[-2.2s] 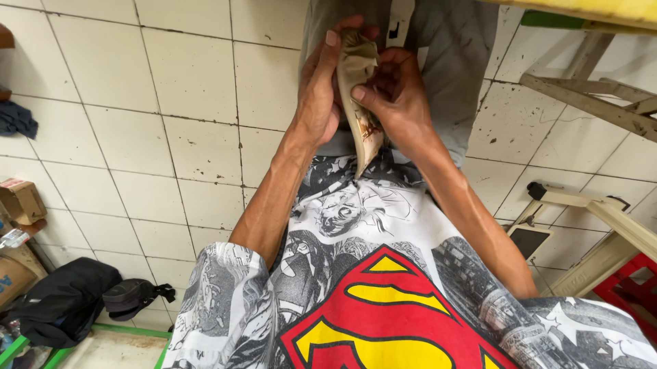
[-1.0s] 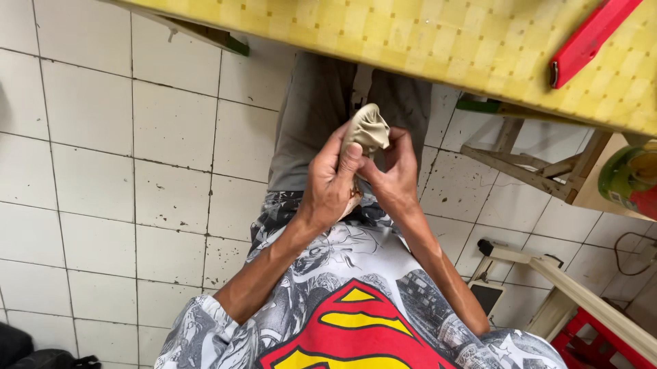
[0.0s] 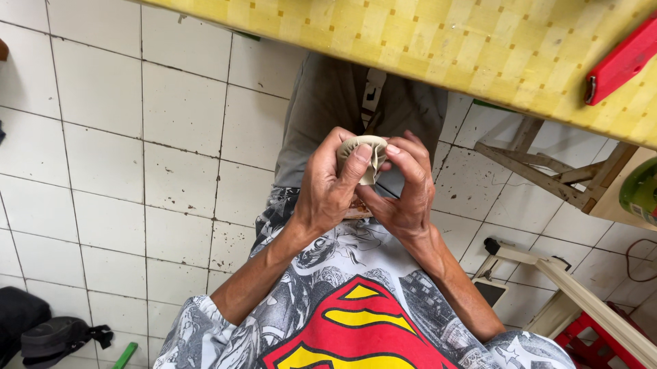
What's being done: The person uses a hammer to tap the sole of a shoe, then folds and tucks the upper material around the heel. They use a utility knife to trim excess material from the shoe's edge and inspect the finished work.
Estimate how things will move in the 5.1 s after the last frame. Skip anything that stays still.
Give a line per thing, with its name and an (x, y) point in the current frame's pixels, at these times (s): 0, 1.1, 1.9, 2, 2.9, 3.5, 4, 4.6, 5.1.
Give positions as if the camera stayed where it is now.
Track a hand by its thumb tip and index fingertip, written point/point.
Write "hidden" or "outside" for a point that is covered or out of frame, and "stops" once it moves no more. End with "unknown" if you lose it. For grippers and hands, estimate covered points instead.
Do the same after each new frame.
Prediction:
shoe sole wrapped in beige leather: (360, 174) (371, 175) outside outside outside outside outside outside outside
left hand: (371, 145)/(374, 154) (384, 175)/(370, 151) unknown
right hand: (353, 177)/(392, 148) (372, 201)/(395, 167) outside outside unknown

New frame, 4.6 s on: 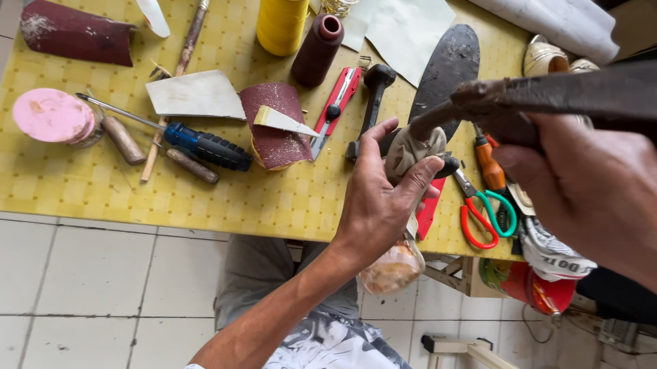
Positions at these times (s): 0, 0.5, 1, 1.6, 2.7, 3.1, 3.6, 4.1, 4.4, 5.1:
shoe sole wrapped in beige leather: (404, 210) (402, 207) (395, 206) (395, 206) (393, 203) (391, 202) (384, 198) (399, 202) (407, 205) (414, 199)
cobbler's hammer: (518, 113) (529, 101) (584, 84) (517, 155) (543, 128) (524, 158) (532, 145) (540, 138) (535, 148) (572, 167)
left hand: (436, 162)/(400, 123) (434, 164)/(401, 127) (433, 163)/(399, 127) (433, 160)/(402, 128) (440, 161)/(419, 180) (438, 162)/(415, 176) (436, 155)/(420, 178) (440, 158)/(428, 177) (445, 161)/(432, 173) (440, 156)/(426, 169)
right hand: (518, 150)/(516, 114) (533, 142)/(515, 97) (579, 133)/(591, 164) (492, 180)/(507, 149) (535, 160)/(536, 123) (509, 177)/(513, 158) (555, 187)/(541, 155) (536, 164)/(536, 177) (524, 169)/(507, 179) (573, 188)/(553, 163)

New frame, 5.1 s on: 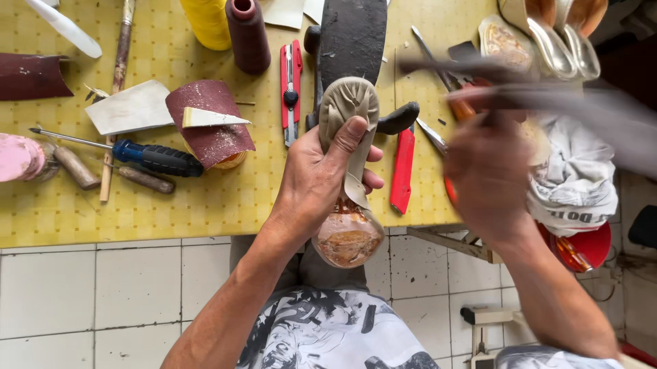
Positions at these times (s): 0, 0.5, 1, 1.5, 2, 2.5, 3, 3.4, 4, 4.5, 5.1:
shoe sole wrapped in beige leather: (349, 172) (354, 178) (356, 176) (360, 159) (355, 160) (356, 154) (350, 167) (320, 236) (316, 274) (309, 283) (267, 326)
cobbler's hammer: (503, 100) (538, 113) (461, 102) (463, 99) (462, 134) (511, 129) (465, 112) (472, 116) (448, 120) (466, 140) hidden
red utility knife: (402, 168) (402, 168) (402, 168) (402, 168) (402, 168) (402, 168) (402, 168) (402, 168) (402, 168) (409, 170) (363, 297)
left hand: (358, 121)/(363, 137) (357, 121)/(365, 140) (356, 116)/(366, 128) (346, 100)/(366, 110) (343, 98)/(367, 99) (347, 97)/(369, 104) (352, 122)/(367, 117) (341, 249)/(315, 239) (338, 279)/(312, 268) (345, 290)/(307, 278) (330, 361)/(291, 333)
right hand: (500, 126)/(486, 101) (498, 141)/(491, 98) (448, 124)/(431, 108) (447, 128)/(428, 108) (452, 152)/(428, 145) (460, 145)/(446, 126) (458, 133)/(446, 120) (476, 125)/(483, 102) (447, 121)/(458, 103) (415, 178)/(417, 146) (357, 337)/(364, 290)

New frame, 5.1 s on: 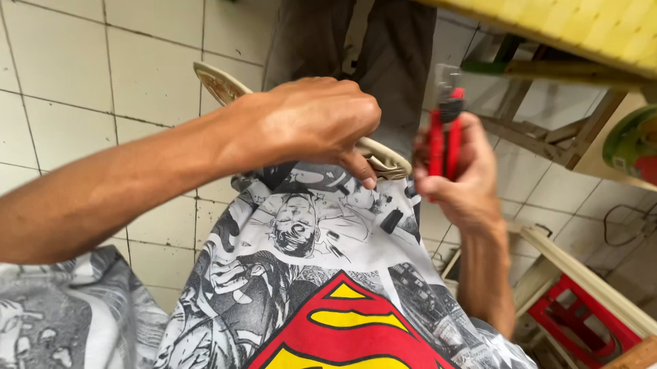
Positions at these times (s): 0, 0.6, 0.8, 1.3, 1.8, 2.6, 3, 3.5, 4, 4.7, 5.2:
shoe sole wrapped in beige leather: (303, 125) (345, 100) (363, 99) (345, 102) (345, 104) (360, 107) (363, 108) (363, 103) (371, 100) stops
red utility knife: (445, 131) (435, 164) (417, 162) (386, 159) (388, 158) (439, 161) (467, 159) (450, 159) (440, 159) (430, 160) (430, 159)
left hand: (374, 193)/(332, 144) (334, 117)/(318, 95) (363, 149)/(342, 123) (363, 141)/(350, 139) (354, 145)/(346, 143) (372, 139)/(359, 143) (367, 136)/(359, 138) (369, 135)/(361, 138) (383, 126)/(375, 131) stops
right hand: (417, 177)/(445, 125) (406, 167)/(427, 158) (395, 159)/(411, 154) (360, 162)/(381, 158) (358, 164)/(382, 156) (435, 160)/(457, 147) (482, 170)/(465, 134) (426, 149)/(432, 144) (436, 140)/(429, 130) (414, 137)/(415, 126) (411, 135)/(413, 124)

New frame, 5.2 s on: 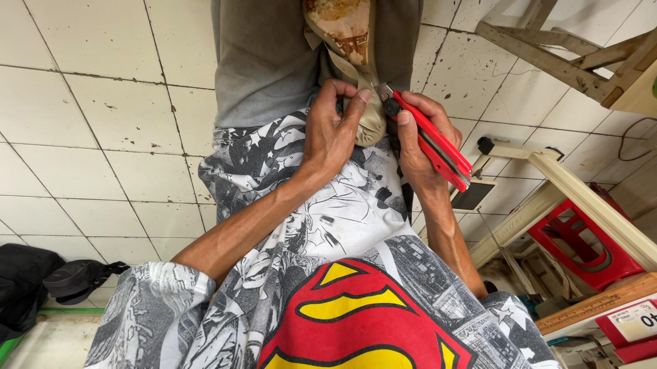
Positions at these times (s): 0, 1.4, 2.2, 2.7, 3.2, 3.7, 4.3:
shoe sole wrapped in beige leather: (352, 57) (355, 62) (363, 62) (387, 56) (385, 53) (386, 52) (385, 66)
red utility knife: (429, 139) (426, 166) (430, 172) (461, 154) (450, 161) (437, 173) (546, 156)
left hand: (365, 93)/(358, 97) (365, 93)/(357, 100) (395, 115)/(361, 94) (412, 93)/(389, 77) (409, 90)/(389, 77) (411, 89)/(392, 76) (422, 106)/(413, 97)
right hand: (405, 109)/(407, 91) (406, 140)/(410, 127) (411, 147)/(415, 133) (440, 127)/(444, 114) (436, 136)/(441, 123) (431, 146)/(439, 133) (503, 120)/(502, 108)

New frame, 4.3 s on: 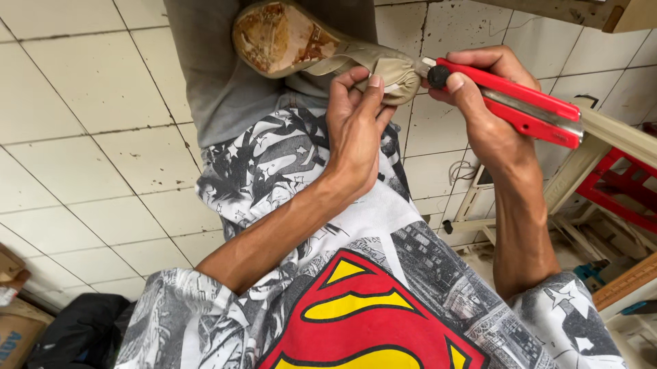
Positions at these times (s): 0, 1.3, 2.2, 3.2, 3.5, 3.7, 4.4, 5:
shoe sole wrapped in beige leather: (326, 53) (308, 137) (311, 137) (305, 134) (225, 100) (206, 77) (209, 51) (216, 38)
red utility knife: (505, 100) (483, 140) (467, 163) (451, 153) outside outside outside outside
left hand: (373, 83)/(366, 76) (369, 126)/(349, 122) (370, 121)/(349, 116) (350, 89)/(333, 102) outside/(250, 3) outside outside outside
right hand: (448, 74)/(449, 63) (422, 130)/(422, 109) (423, 146)/(432, 129) (415, 133)/(429, 111) outside outside outside outside

